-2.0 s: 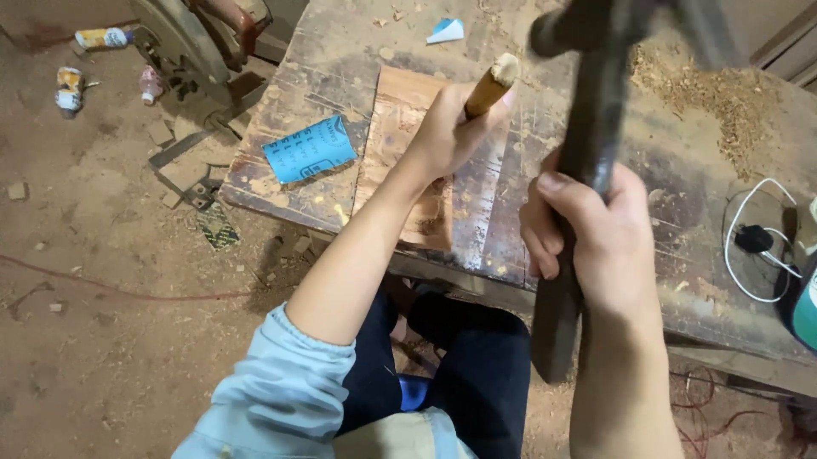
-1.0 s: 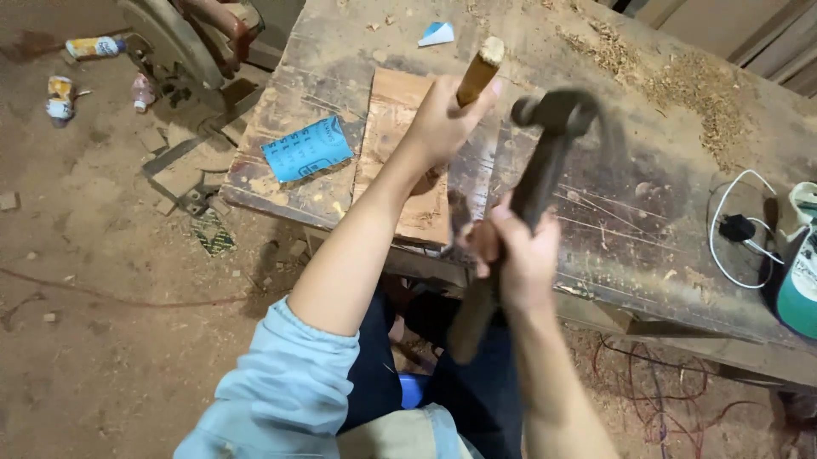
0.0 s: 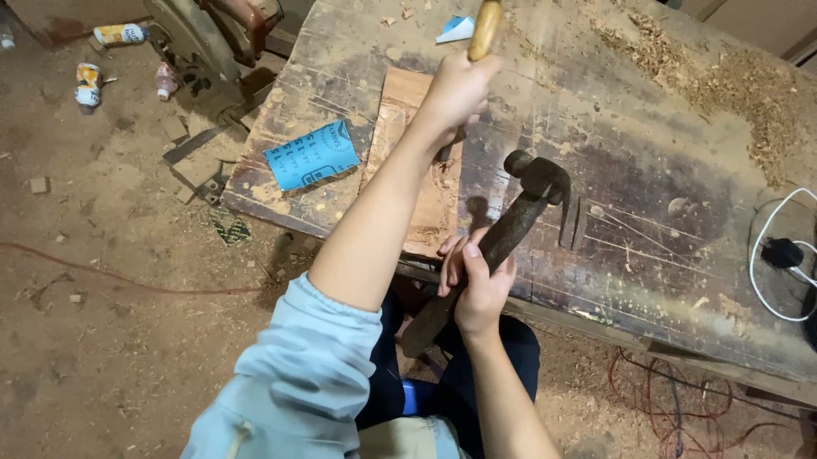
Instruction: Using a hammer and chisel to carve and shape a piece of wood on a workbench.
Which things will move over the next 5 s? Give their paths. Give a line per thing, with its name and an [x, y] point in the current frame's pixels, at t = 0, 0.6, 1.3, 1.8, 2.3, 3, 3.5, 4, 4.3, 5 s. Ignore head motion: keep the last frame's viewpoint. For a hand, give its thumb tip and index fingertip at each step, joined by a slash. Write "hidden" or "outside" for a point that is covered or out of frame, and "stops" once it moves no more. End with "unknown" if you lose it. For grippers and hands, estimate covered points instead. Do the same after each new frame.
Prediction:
chisel with wooden handle: [471, 74] [484, 84] [456, 73] [469, 80] [441, 76] [440, 77] [439, 139] [433, 153] [433, 150] [446, 127]
left hand: [499, 69]/[498, 73] [522, 68]/[495, 98] [489, 53]/[479, 71] [507, 58]/[480, 93] [472, 57]/[460, 77] [473, 52]/[460, 80] [446, 158]/[453, 160] [440, 170]/[436, 155] [453, 171]/[439, 162] [470, 117]/[486, 109]

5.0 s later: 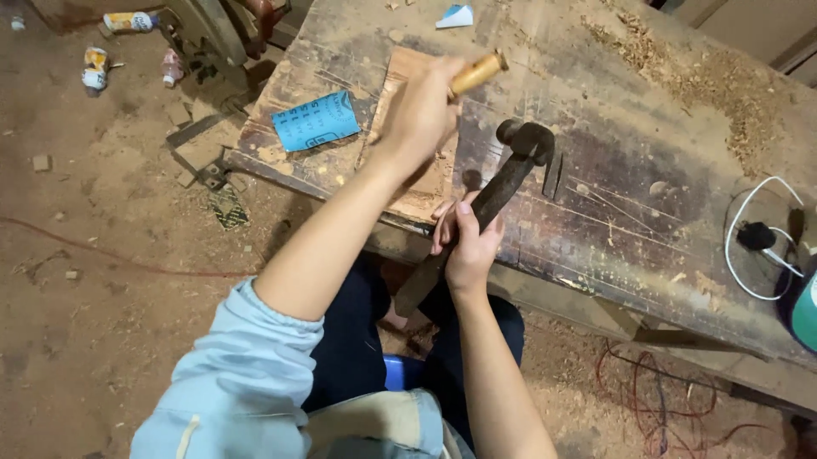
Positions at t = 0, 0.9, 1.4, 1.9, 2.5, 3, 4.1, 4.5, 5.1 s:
claw hammer with dark handle: [488, 204] [489, 199] [488, 202] [488, 202] [488, 201] [491, 199] [490, 200] [489, 202] [637, 206]
chisel with wooden handle: [442, 94] [422, 108] [425, 108] [419, 107] [420, 104] [425, 105] [482, 61] [491, 72] [518, 122]
left hand: [464, 84]/[480, 79] [442, 133]/[442, 129] [439, 124]/[451, 122] [441, 137]/[451, 125] [442, 135]/[441, 128] [448, 129]/[437, 123] [494, 30]/[510, 73] [511, 57]/[512, 82] [555, 128]/[539, 114]
right hand: [461, 199]/[453, 223] [462, 198]/[454, 224] [463, 197]/[457, 228] [464, 199]/[460, 225] [464, 199]/[459, 217] [463, 198]/[457, 214] [463, 197]/[454, 216] [463, 198]/[454, 220] [632, 201]/[605, 209]

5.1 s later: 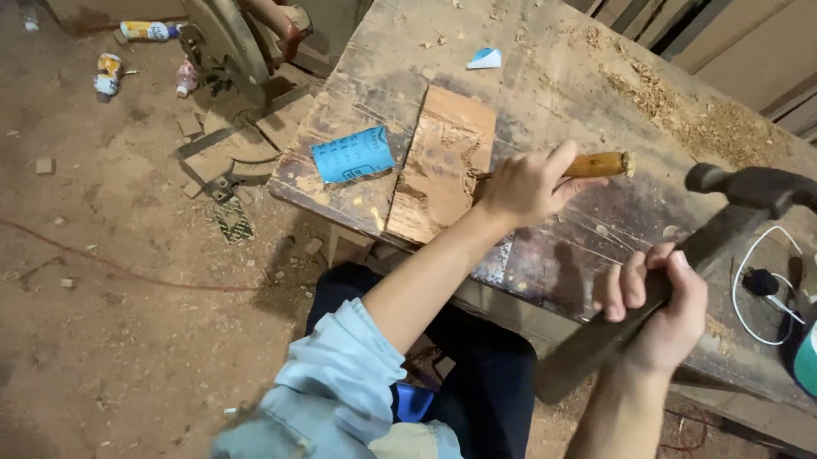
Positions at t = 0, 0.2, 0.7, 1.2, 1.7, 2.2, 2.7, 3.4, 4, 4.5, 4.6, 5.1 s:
claw hammer with dark handle: [683, 264] [654, 276] [708, 285] [672, 270] [684, 275] [672, 287] [645, 272] [630, 276] [664, 289] [661, 276] [669, 298] [654, 281]
left hand: [593, 179]/[575, 164] [599, 187]/[574, 173] [585, 179]/[573, 165] [585, 181]/[574, 167] [590, 182]/[578, 165] [597, 191]/[575, 171] [598, 196]/[586, 168] [600, 196]/[580, 169] [594, 188]/[584, 162] [584, 181]/[572, 164] [594, 183]/[585, 156] [591, 180]/[571, 160]
right hand: [676, 258]/[651, 264] [652, 259]/[634, 267] [715, 272]/[686, 273] [666, 260]/[649, 263] [685, 264]/[668, 270] [676, 264]/[658, 276] [634, 264]/[622, 268] [637, 254]/[622, 261] [681, 268]/[659, 265] [660, 260]/[638, 259] [694, 261]/[671, 267] [662, 262]/[641, 260]

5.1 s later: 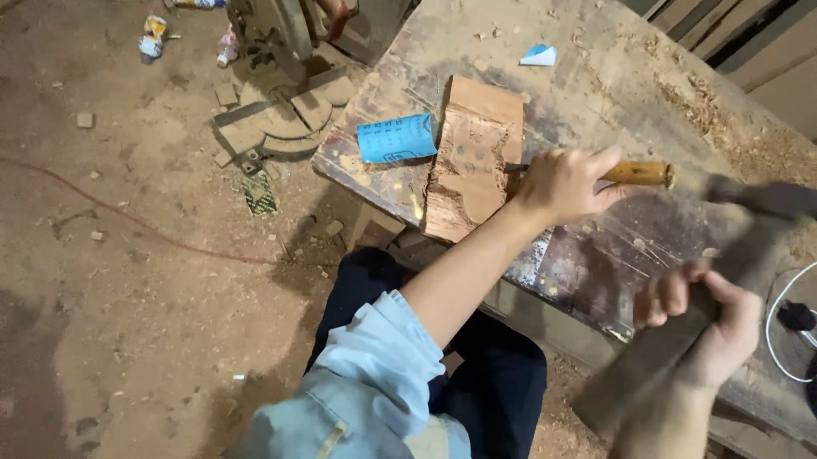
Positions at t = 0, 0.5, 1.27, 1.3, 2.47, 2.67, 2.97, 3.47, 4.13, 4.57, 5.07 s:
claw hammer with dark handle: [702, 300] [707, 310] [544, 441] [539, 439] [542, 416] [540, 417] [537, 416] [537, 418] [539, 410] stops
chisel with wooden handle: [590, 171] [586, 174] [588, 168] [591, 169] [491, 193] [496, 187] [506, 183] [472, 202] [429, 259] [424, 266] [401, 284]
left hand: [640, 190]/[620, 168] [626, 194]/[610, 172] [639, 183]/[620, 161] [643, 185]/[626, 162] [496, 201]/[510, 188] [496, 179]/[506, 188] [512, 176]/[519, 178] [509, 225]/[516, 191] [439, 265]/[457, 233] [442, 270]/[457, 237] [433, 272]/[423, 265]
right hand: [713, 282]/[691, 277] [730, 284]/[710, 281] [523, 421]/[558, 419] [523, 421]/[558, 419] [557, 405]/[549, 414] [554, 405]/[548, 412] [550, 403]/[543, 408] [551, 402]/[543, 409] stops

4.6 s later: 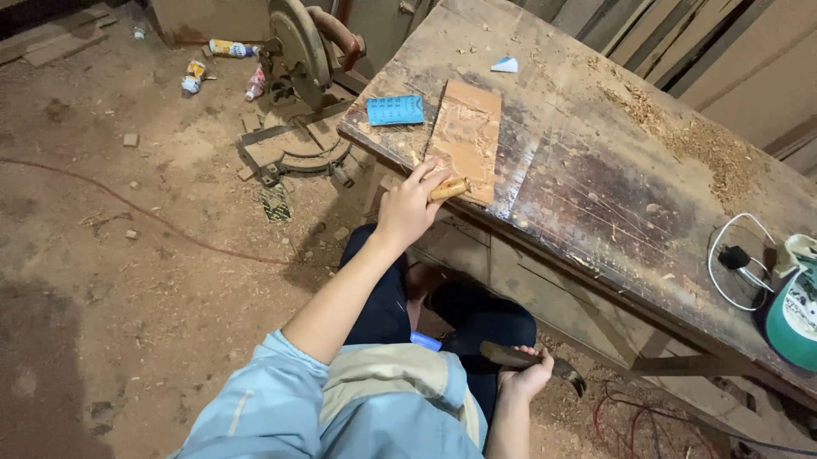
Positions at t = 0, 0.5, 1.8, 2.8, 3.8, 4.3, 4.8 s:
claw hammer with dark handle: [534, 362] [534, 365] [532, 363] [532, 364] [531, 365] [546, 342] [538, 353]
chisel with wooden handle: [425, 196] [408, 190] [446, 155] [460, 155] [409, 172] [441, 118] [512, 60]
carved wooden board: [463, 142] [463, 142] [506, 121] [510, 119] [472, 114] stops
left hand: [439, 200]/[449, 172] [431, 180]/[424, 176] [478, 159]/[485, 136] [488, 165]/[489, 157] [434, 166]/[426, 181] [469, 114]/[471, 96] [544, 47]/[520, 76]
right hand: [544, 351]/[538, 356] [546, 353]/[540, 357] [543, 351]/[536, 356] [544, 351]/[539, 357] [544, 351]/[537, 357] [560, 325]/[554, 332] [549, 337]/[542, 344]

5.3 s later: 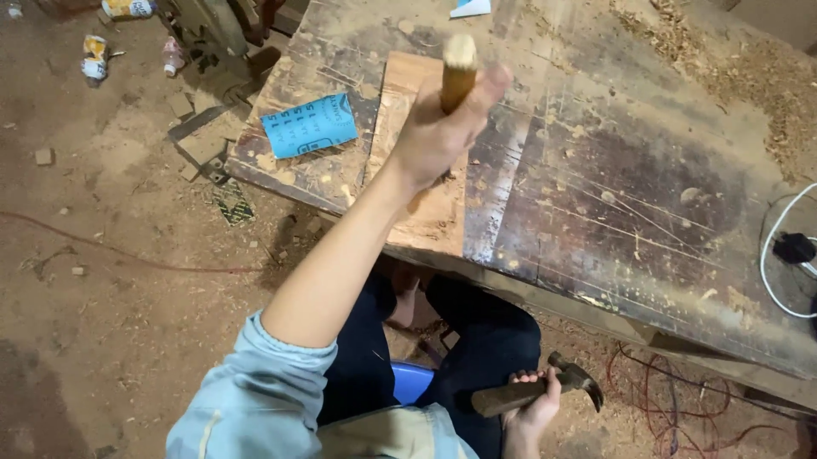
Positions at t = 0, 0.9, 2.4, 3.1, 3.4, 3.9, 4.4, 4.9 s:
claw hammer with dark handle: [536, 390] [534, 388] [661, 413] [600, 363] [578, 344] [583, 341] [586, 356] [586, 351]
chisel with wooden handle: [451, 112] [462, 115] [516, 185] [510, 184] [505, 186] [496, 188] stops
left hand: [503, 87]/[471, 130] [492, 104]/[498, 123] [555, 186]/[536, 207] [546, 202]/[551, 189] [546, 187]/[528, 204] [533, 194]/[515, 212] [536, 193]/[511, 215] [542, 195]/[520, 215]
right hand: [552, 369]/[542, 380] [552, 370]/[539, 378] [588, 389]/[580, 424] [536, 357]/[534, 365] [525, 342]/[526, 358] [532, 341]/[534, 353] [522, 349]/[526, 365] [522, 360]/[525, 366]

